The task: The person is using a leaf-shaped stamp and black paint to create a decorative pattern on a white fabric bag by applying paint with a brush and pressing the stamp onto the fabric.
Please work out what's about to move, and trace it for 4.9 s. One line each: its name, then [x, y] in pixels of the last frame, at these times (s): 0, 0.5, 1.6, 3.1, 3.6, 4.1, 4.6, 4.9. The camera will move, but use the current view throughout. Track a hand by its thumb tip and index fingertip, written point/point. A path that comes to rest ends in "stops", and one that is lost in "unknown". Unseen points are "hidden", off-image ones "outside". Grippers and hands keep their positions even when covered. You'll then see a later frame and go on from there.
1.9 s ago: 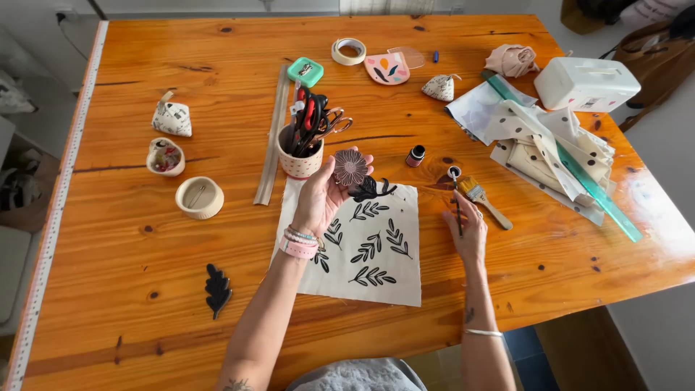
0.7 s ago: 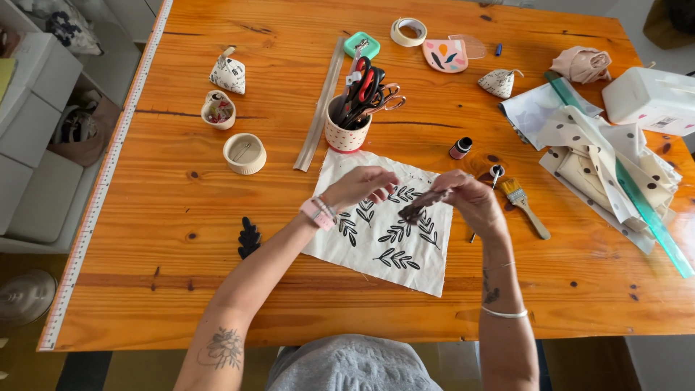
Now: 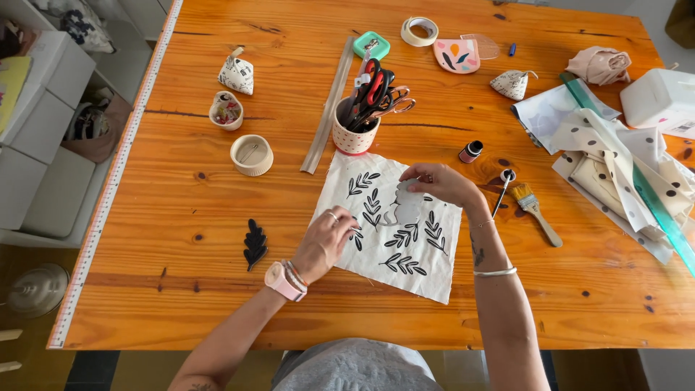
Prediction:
flower-shaped rubber stamp: [406, 203] [406, 209] [388, 178] [381, 177] stops
left hand: [354, 233]/[355, 230] [401, 282]/[417, 268] [390, 254]/[395, 237] [376, 208]/[393, 196] [391, 205]/[393, 198] [391, 205]/[397, 199] [390, 205]/[396, 203] [379, 199]/[388, 195]
right hand: [407, 188]/[401, 178] [409, 196]/[406, 191] [367, 161]/[360, 158] [366, 166]/[359, 162] [367, 168]/[360, 163] [392, 184]/[389, 185] [398, 195]/[398, 200] [393, 197]/[397, 200]

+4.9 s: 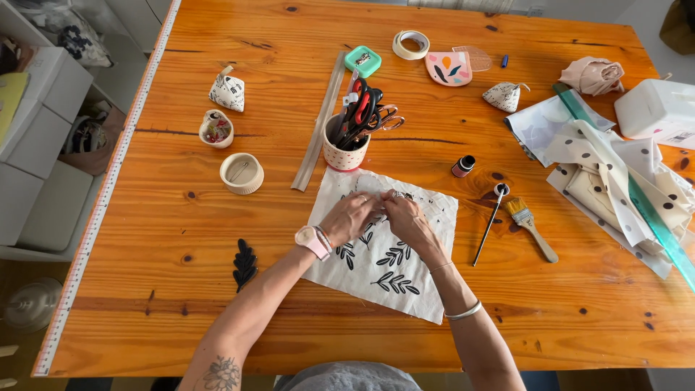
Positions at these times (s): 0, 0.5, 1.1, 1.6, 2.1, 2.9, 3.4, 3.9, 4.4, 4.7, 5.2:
left hand: [369, 214]/[378, 210] [370, 210]/[376, 209] [364, 219]/[371, 217] [359, 222]/[377, 216] [363, 227]/[379, 219] [370, 220]/[381, 212] [370, 205]/[382, 199] [364, 202]/[373, 197] [364, 190]/[375, 186] [358, 188]/[378, 168] [359, 196]/[373, 183]
right hand: [384, 211]/[388, 213] [379, 212]/[383, 208] [378, 214]/[383, 207] [379, 212]/[381, 206] [393, 210]/[381, 205] [402, 205]/[386, 204] [395, 199]/[383, 197] [385, 208]/[376, 205] [388, 214]/[378, 209] [387, 207]/[379, 204] [403, 223]/[396, 215]

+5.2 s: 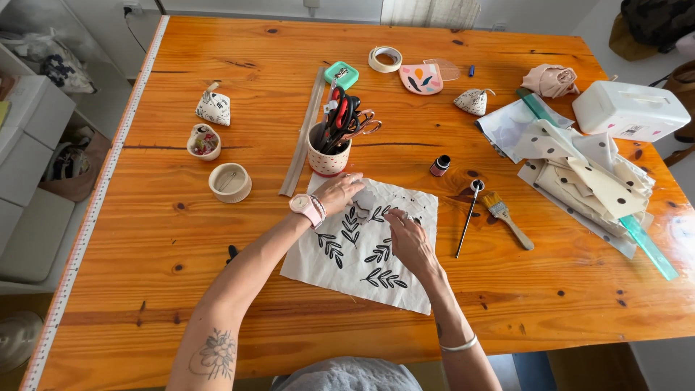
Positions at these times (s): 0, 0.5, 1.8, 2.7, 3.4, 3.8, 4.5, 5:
flower-shaped rubber stamp: [364, 198] [366, 203] [353, 182] [520, 237] [466, 241] [421, 221] [495, 241] [499, 241]
white leaf-printed fabric: [363, 241] [363, 241] [363, 241] [373, 237] [378, 235] [378, 235] [379, 236] [388, 226]
left hand: [347, 203]/[360, 190] [362, 216]/[359, 215] [332, 202]/[339, 189] [387, 295]/[397, 289] [415, 321]/[420, 317] [406, 337]/[405, 323] [387, 295]/[376, 296] [410, 315]/[397, 294]
right hand: [391, 226]/[384, 219] [401, 238]/[395, 232] [344, 190]/[350, 170] [546, 232]/[542, 217] [475, 224]/[476, 215] [414, 206]/[425, 198] [523, 242]/[507, 218] [522, 240]/[509, 217]

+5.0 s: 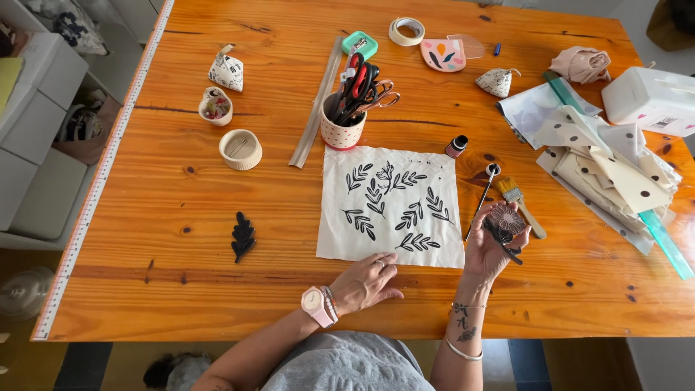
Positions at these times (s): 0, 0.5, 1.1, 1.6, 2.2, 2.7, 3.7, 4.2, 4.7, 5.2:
flower-shaped rubber stamp: [503, 227] [499, 226] [420, 191] [388, 192] [411, 196] [406, 176] stops
thin black paintbrush: [480, 202] [480, 202] [480, 202] [480, 202] [480, 202] [475, 203] [460, 198] [476, 190] stops
left hand: [405, 295]/[394, 274] [369, 233]/[367, 224] [359, 221]/[357, 215] [368, 202]/[364, 188] [414, 180]/[421, 181] [394, 166]/[395, 160] [390, 163]/[398, 150] stops
right hand: [528, 228]/[516, 203] [525, 225]/[510, 203] [406, 179]/[423, 164] [382, 177]/[388, 155] [430, 194]/[430, 169] [484, 198]/[478, 195] [437, 191]/[438, 192] [453, 182]/[452, 183] stops

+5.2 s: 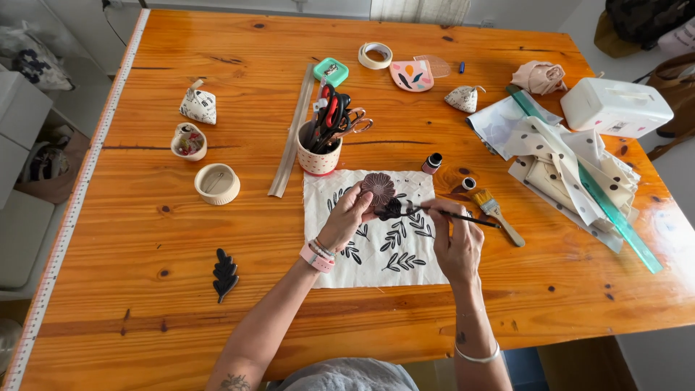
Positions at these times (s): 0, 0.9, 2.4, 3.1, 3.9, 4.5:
thin black paintbrush: [451, 215] [436, 224] [454, 232] [473, 227] [488, 228] [497, 190]
right hand: [433, 208]/[430, 208] [420, 218]/[419, 219] [436, 223]/[433, 224] [458, 220]/[455, 221] [473, 219]/[469, 221] [491, 187]/[485, 190]

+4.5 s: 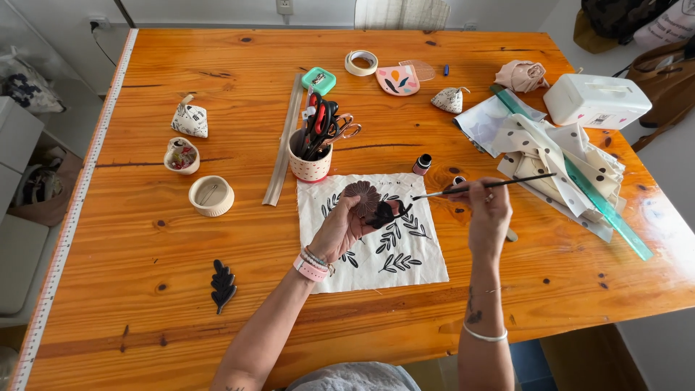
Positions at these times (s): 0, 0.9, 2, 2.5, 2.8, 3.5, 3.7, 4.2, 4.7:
thin black paintbrush: [484, 186] [482, 181] [441, 161] [441, 168] [436, 179] [440, 193] [472, 195] [470, 205] [469, 207]
right hand: [478, 184]/[473, 187] [481, 177]/[473, 180] [429, 172]/[424, 175] [431, 173]/[429, 175] [430, 180]/[425, 182] [419, 199]/[417, 205] [457, 194]/[450, 198] [467, 203]/[463, 205] [456, 202]/[449, 208]

